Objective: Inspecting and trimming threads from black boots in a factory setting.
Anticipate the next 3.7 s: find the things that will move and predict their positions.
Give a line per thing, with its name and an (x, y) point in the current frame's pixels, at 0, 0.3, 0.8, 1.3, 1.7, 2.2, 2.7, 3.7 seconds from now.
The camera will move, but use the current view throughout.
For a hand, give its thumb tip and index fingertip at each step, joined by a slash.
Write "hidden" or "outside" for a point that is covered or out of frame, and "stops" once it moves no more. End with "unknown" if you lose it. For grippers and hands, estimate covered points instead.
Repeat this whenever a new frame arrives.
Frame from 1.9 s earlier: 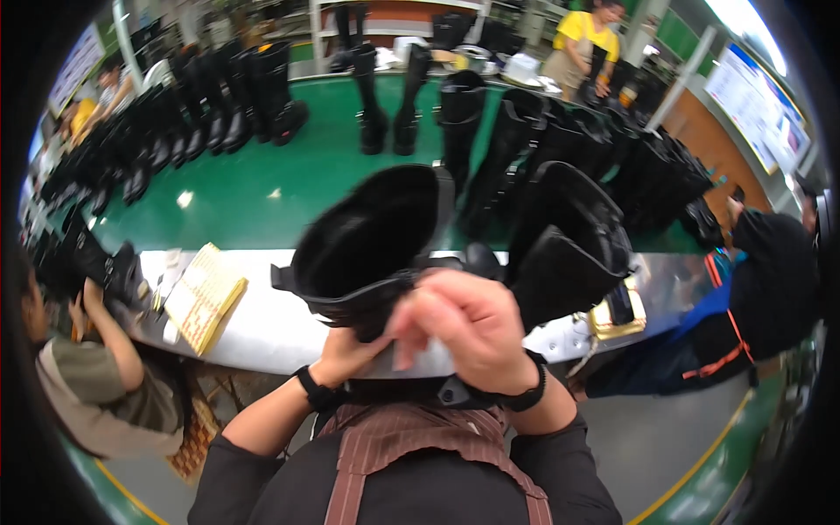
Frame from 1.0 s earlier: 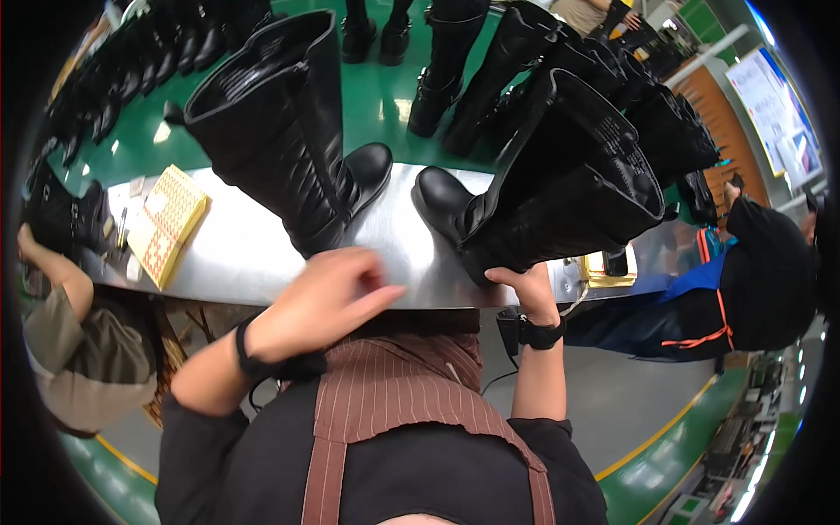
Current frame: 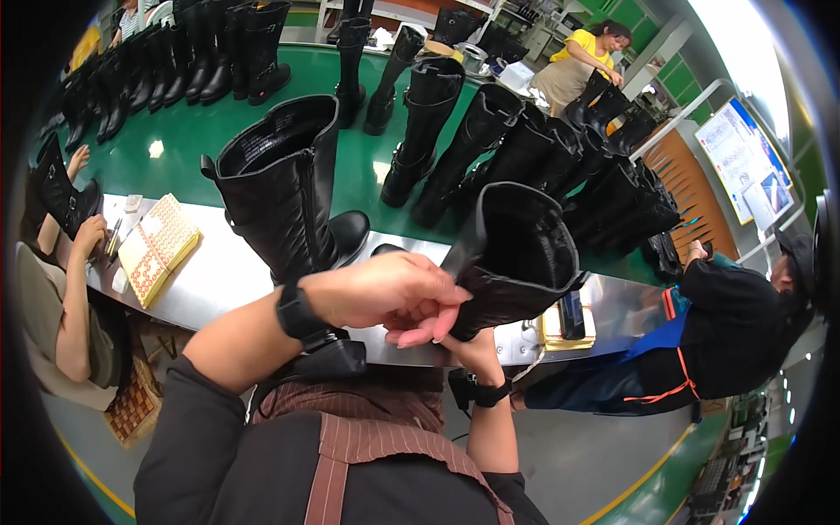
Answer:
tall black buckled boot: (289, 197) (289, 197) (289, 197) (323, 291) (311, 280) (357, 230) (376, 207) (200, 139)
tall black buckled boot: (505, 269) (511, 265) (455, 255) (423, 323) (439, 325) (434, 290) (428, 252) (230, 171)
left hand: (459, 291)/(428, 335) (480, 282)/(454, 337) (272, 320)/(262, 263) (348, 297)/(342, 260) (348, 315)/(349, 274) (328, 332)/(344, 269) (314, 297)/(304, 262) (268, 206)/(255, 186)
right hand: (436, 333)/(444, 307) (424, 339)/(433, 313) (389, 338)/(404, 301) (347, 364)/(362, 307) (362, 354)/(400, 294) (418, 325)/(418, 287) (383, 274)/(395, 248) (385, 338)/(396, 302)

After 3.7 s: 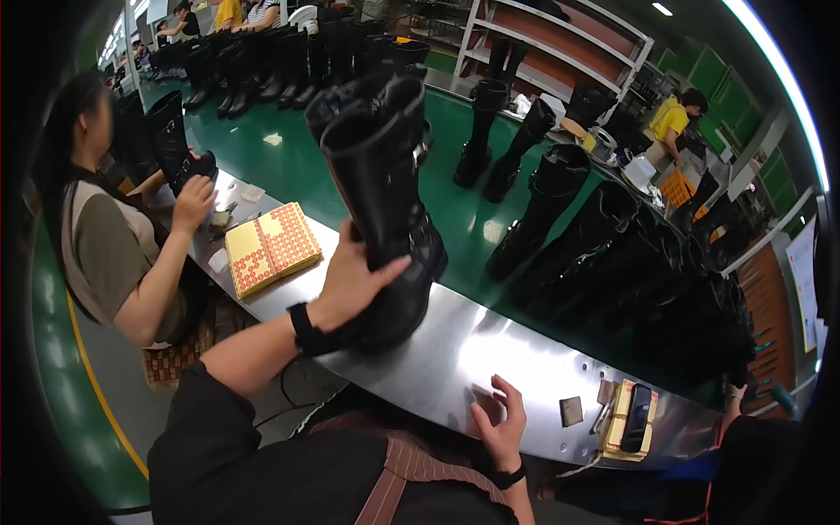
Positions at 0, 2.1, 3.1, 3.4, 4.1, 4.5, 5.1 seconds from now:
tall black buckled boot: (367, 184) (441, 143) stops
tall black buckled boot: (387, 223) (466, 159) stops
tall black buckled boot: (480, 134) (407, 184) (421, 307) (421, 307) (439, 311) (468, 311) (393, 308)
tall black buckled boot: (518, 150) (434, 193) (566, 379) (564, 384) (579, 384) (577, 383) (562, 400)
left hand: (407, 260)/(396, 235) (430, 181)/(412, 183) (348, 386)/(342, 373) (332, 354)/(299, 295) (417, 359)/(447, 354) (443, 357)/(399, 243) (439, 369)/(450, 353)
right hand: (470, 408)/(493, 380) (467, 411)/(476, 401) (489, 411)/(507, 394) (481, 414)/(503, 401) (508, 415)/(521, 404) (499, 416)/(518, 402) (514, 409)/(512, 393)

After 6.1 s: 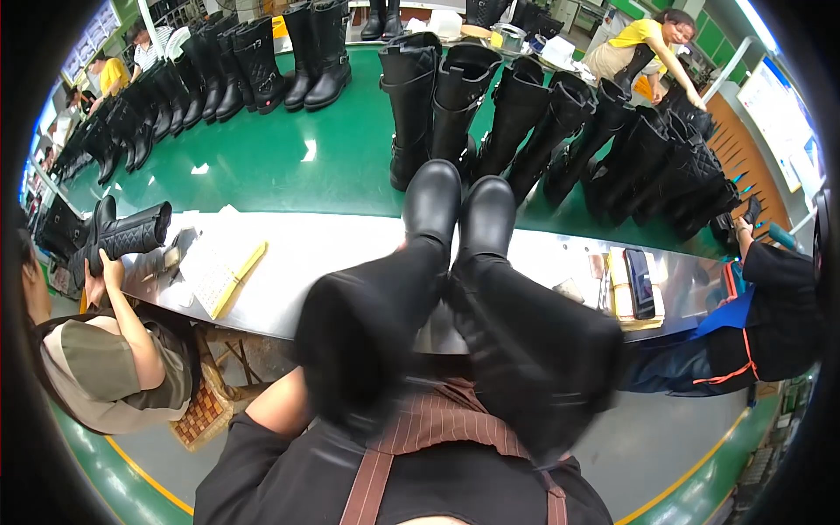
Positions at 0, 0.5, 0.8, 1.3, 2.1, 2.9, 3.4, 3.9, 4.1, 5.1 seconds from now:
tall black buckled boot: (387, 302) (441, 362) (302, 286) (321, 213) (420, 176) (428, 193) (534, 337) (551, 331) (545, 303) (357, 225)
tall black buckled boot: (525, 322) (519, 361) (574, 339) (550, 221) (515, 187) (508, 201) (568, 394) (560, 374) (562, 343) (395, 227)
left hand: (417, 309)/(415, 262) (396, 260)/(438, 271) (386, 275)/(422, 286) (375, 263)/(416, 264) (372, 259)/(405, 247) (371, 258)/(420, 253) (441, 289)/(470, 308) (431, 297)/(450, 283) (434, 308)/(449, 257) (421, 296)/(396, 261)
right hand: (483, 330)/(497, 280) (510, 287)/(482, 277) (513, 296)/(475, 284) (528, 292)/(490, 277) (527, 296)/(509, 274) (521, 304)/(495, 280) (506, 335)/(493, 298) (534, 343)/(532, 300) (530, 324)/(552, 274) (420, 358)/(434, 290)

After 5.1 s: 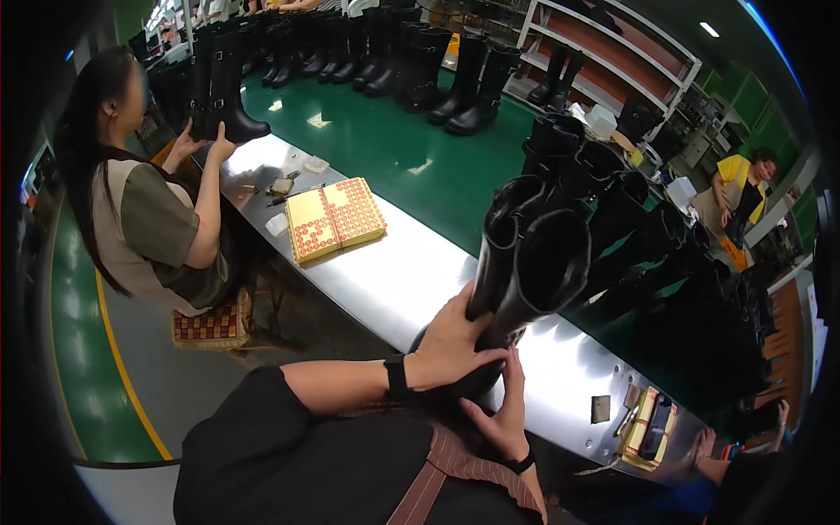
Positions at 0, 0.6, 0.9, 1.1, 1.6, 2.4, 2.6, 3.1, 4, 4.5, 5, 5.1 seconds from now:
tall black buckled boot: (496, 269) (480, 109) (508, 106) stops
tall black buckled boot: (532, 289) (505, 109) (524, 134) stops
tall black buckled boot: (549, 147) (549, 147) (549, 147) (549, 147) (549, 147) (434, 94) (428, 105) (457, 115) stops
tall black buckled boot: (587, 177) (587, 177) (587, 177) (587, 177) (587, 177) (456, 108) (454, 128) (466, 134) stops
tall black buckled boot: (617, 217) (617, 217) (617, 217) (617, 217) (617, 217) (617, 217) (617, 217) (617, 217) (537, 295) (575, 334) (580, 332) (579, 328)
tall black buckled boot: (646, 249) (646, 249) (646, 249) (646, 249) (646, 249) (646, 249) (646, 249) (646, 249) (611, 347) (645, 396) stops
left hand: (504, 352)/(498, 313) (505, 134)/(494, 115) (509, 152)/(503, 134) (501, 138)/(495, 124) (465, 210)/(486, 198) (449, 148)/(431, 137) (439, 164)/(420, 144) (580, 272)/(578, 230) (504, 381)/(530, 356) (530, 343)/(524, 312) (548, 331)/(557, 319) (544, 331)/(556, 318)
right hand: (467, 401)/(513, 352) (510, 409)/(520, 401) (516, 410)/(525, 401) (517, 408)/(525, 400) (501, 403)/(506, 399) (499, 401)/(503, 400) (501, 400)/(504, 399) (501, 401)/(504, 401) (565, 384)/(586, 371) (594, 423)/(630, 433) (523, 363)/(538, 359) (524, 360)/(538, 358)

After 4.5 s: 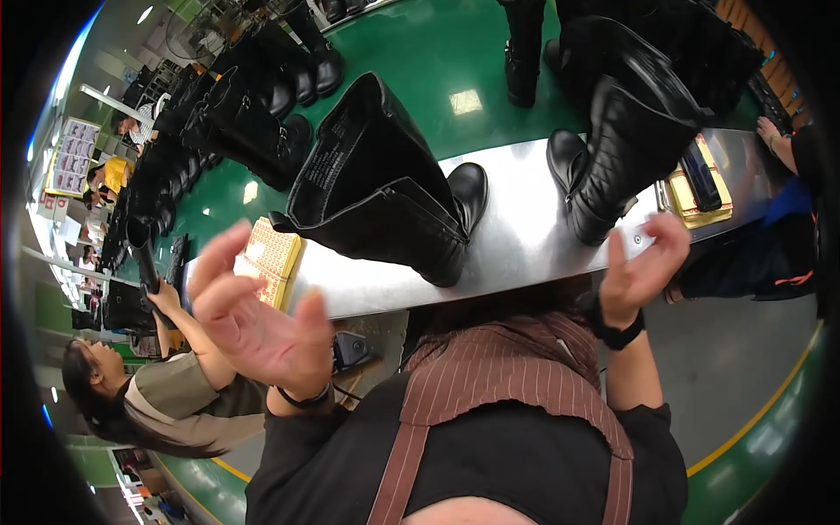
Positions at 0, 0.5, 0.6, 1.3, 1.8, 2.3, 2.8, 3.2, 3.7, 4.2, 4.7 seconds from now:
tall black buckled boot: (387, 197) (407, 183) (403, 180) (424, 199) (429, 177) (421, 179) (414, 175) (415, 183) (446, 180) (438, 182) (422, 191)
left hand: (328, 262)/(284, 249) (394, 208)/(372, 196) (392, 212)/(370, 197) (404, 337)/(435, 293) (401, 210)/(382, 209) (378, 184)/(349, 177) (370, 174)/(342, 172) (376, 191)/(345, 195) (404, 226)/(390, 237) (399, 220)/(384, 229) (392, 217)/(368, 210)
right hand: (599, 230)/(650, 210) (450, 241)/(458, 225) (449, 237)/(457, 224) (481, 207)/(481, 183) (464, 246)/(451, 221) (460, 240)/(447, 233) (455, 244)/(449, 220) (458, 242)/(455, 231) (458, 247)/(461, 239) (462, 246)/(466, 247) (473, 246)/(461, 218)

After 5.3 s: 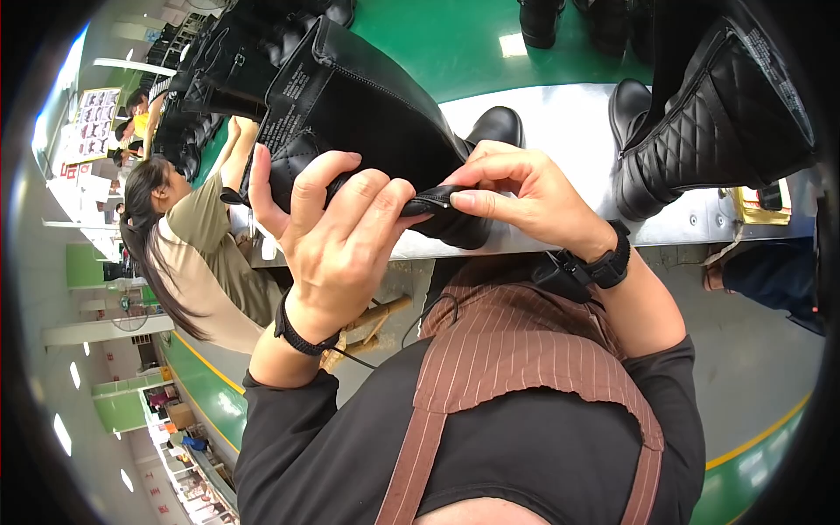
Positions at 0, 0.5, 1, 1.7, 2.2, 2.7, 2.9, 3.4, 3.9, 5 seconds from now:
tall black buckled boot: (374, 131) (376, 131) (372, 136) (373, 135) (388, 120) (385, 116) (388, 117) (423, 110) (389, 128) (385, 143)
left hand: (412, 208)/(399, 192) (409, 216)/(414, 204) (407, 215)/(404, 201) (407, 221)/(410, 210) (418, 193)/(414, 177) (426, 196)/(425, 179) (426, 196)/(422, 178) (442, 210)/(441, 203) (435, 195)/(418, 172) (418, 201)/(416, 188)
right hand: (459, 200)/(446, 192) (456, 219)/(449, 201) (457, 217)/(462, 199) (459, 211)/(467, 200) (558, 199)/(564, 192) (474, 199)/(477, 182) (476, 204)/(480, 188) (500, 202)/(511, 191) (580, 172)/(591, 175) (758, 179)/(766, 176)

